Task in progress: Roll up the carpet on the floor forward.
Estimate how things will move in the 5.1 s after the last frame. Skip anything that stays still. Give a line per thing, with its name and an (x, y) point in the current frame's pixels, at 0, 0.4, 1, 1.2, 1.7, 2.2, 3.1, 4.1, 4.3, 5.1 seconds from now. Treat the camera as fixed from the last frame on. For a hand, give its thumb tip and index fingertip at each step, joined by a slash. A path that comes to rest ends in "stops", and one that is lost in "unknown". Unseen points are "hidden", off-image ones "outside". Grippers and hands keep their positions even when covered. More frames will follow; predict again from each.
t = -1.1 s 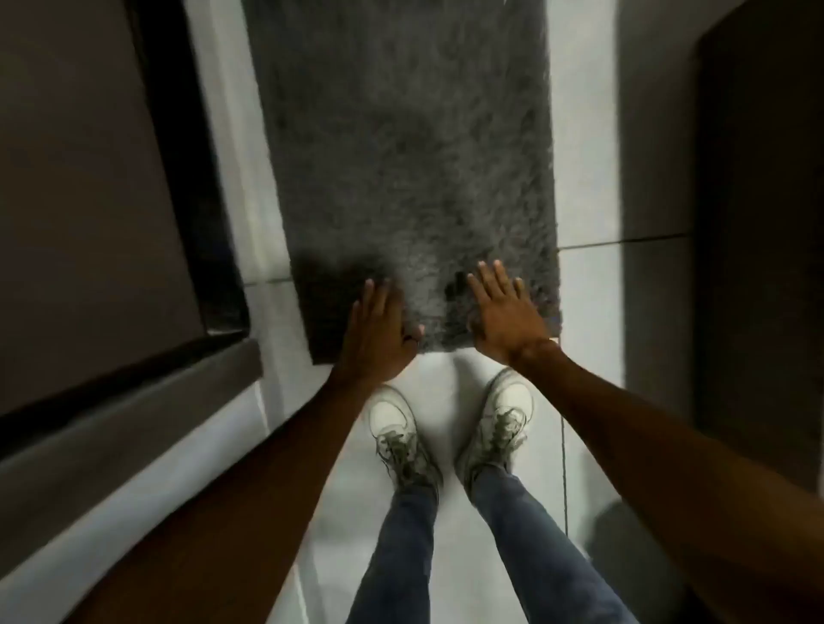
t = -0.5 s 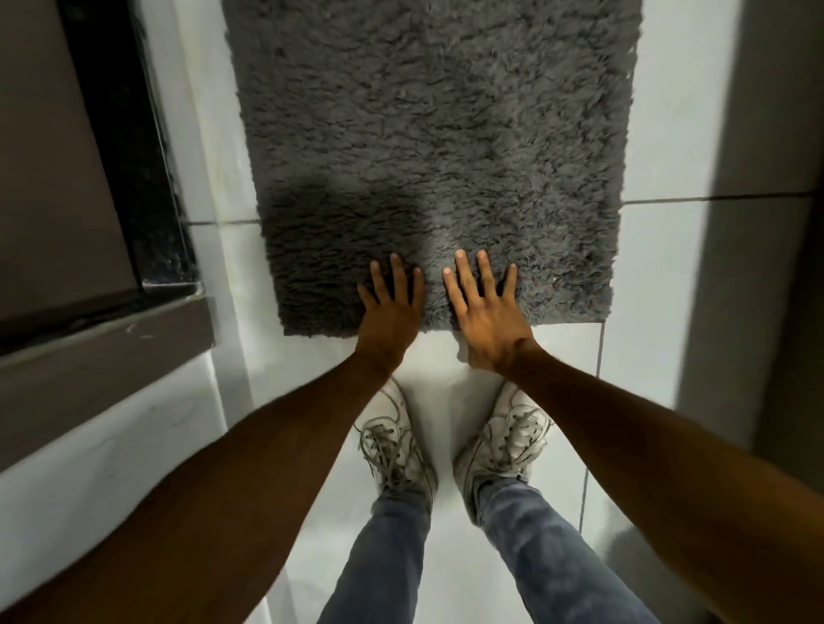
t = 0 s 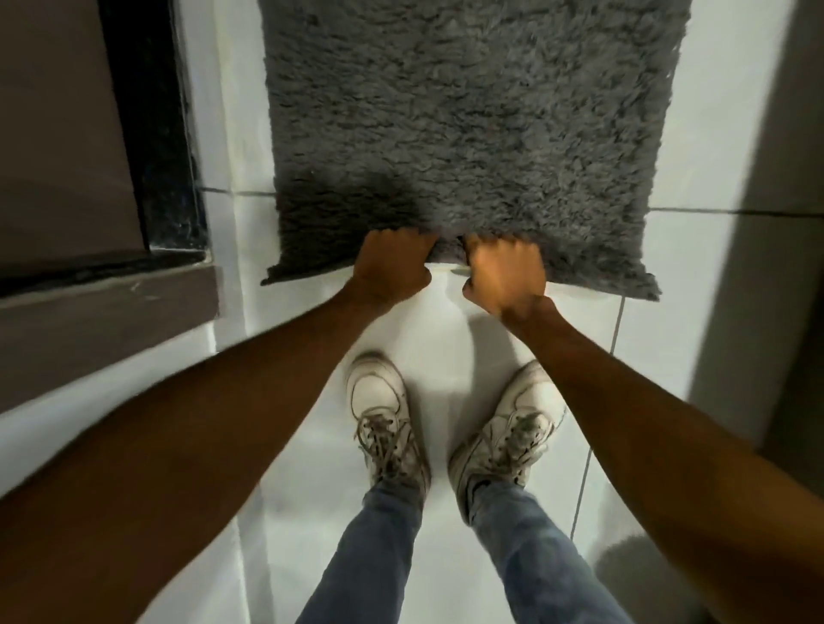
gray shaggy carpet with cream backing: (466, 142) (462, 101) (479, 128) (477, 136) (483, 139) (497, 153) (497, 134) (517, 149) (537, 104) outside
left hand: (418, 265)/(422, 245) (430, 224)/(414, 187) (433, 256)/(411, 227) (428, 229)/(419, 212) (453, 269)/(436, 199) (468, 288)/(466, 252) (473, 264)/(465, 192) (477, 242)/(465, 157) (486, 182)/(472, 81) outside
right hand: (483, 288)/(482, 257) (485, 262)/(479, 203) (498, 275)/(526, 236) (464, 305)/(481, 243) (484, 258)/(487, 192) (492, 312)/(493, 272) (515, 265)/(507, 190) (521, 181)/(537, 150) (530, 180)/(537, 158) outside

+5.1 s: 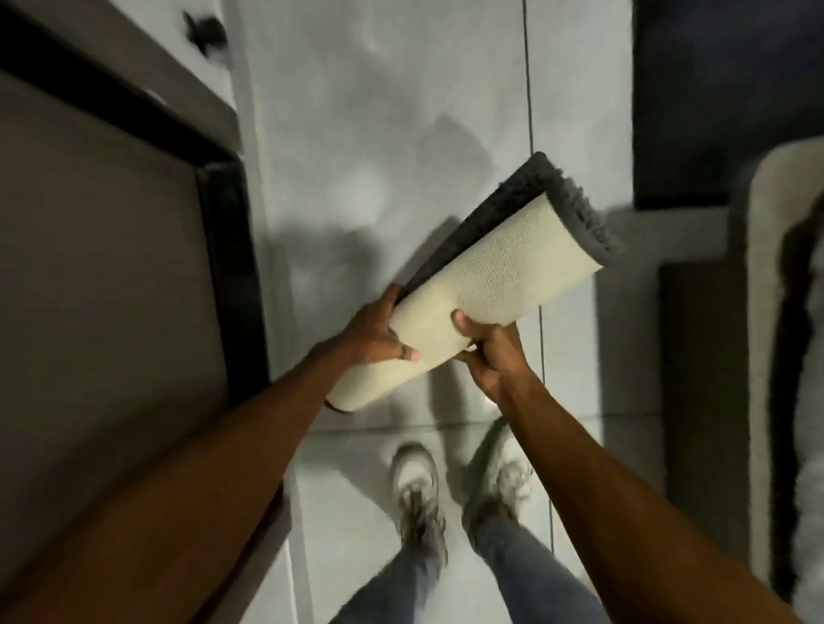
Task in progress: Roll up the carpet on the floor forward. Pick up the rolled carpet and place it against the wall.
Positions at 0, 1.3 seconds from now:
gray shaggy carpet with cream backing: (474, 283) outside
left hand: (419, 357)/(406, 296) outside
right hand: (446, 320)/(464, 295) outside

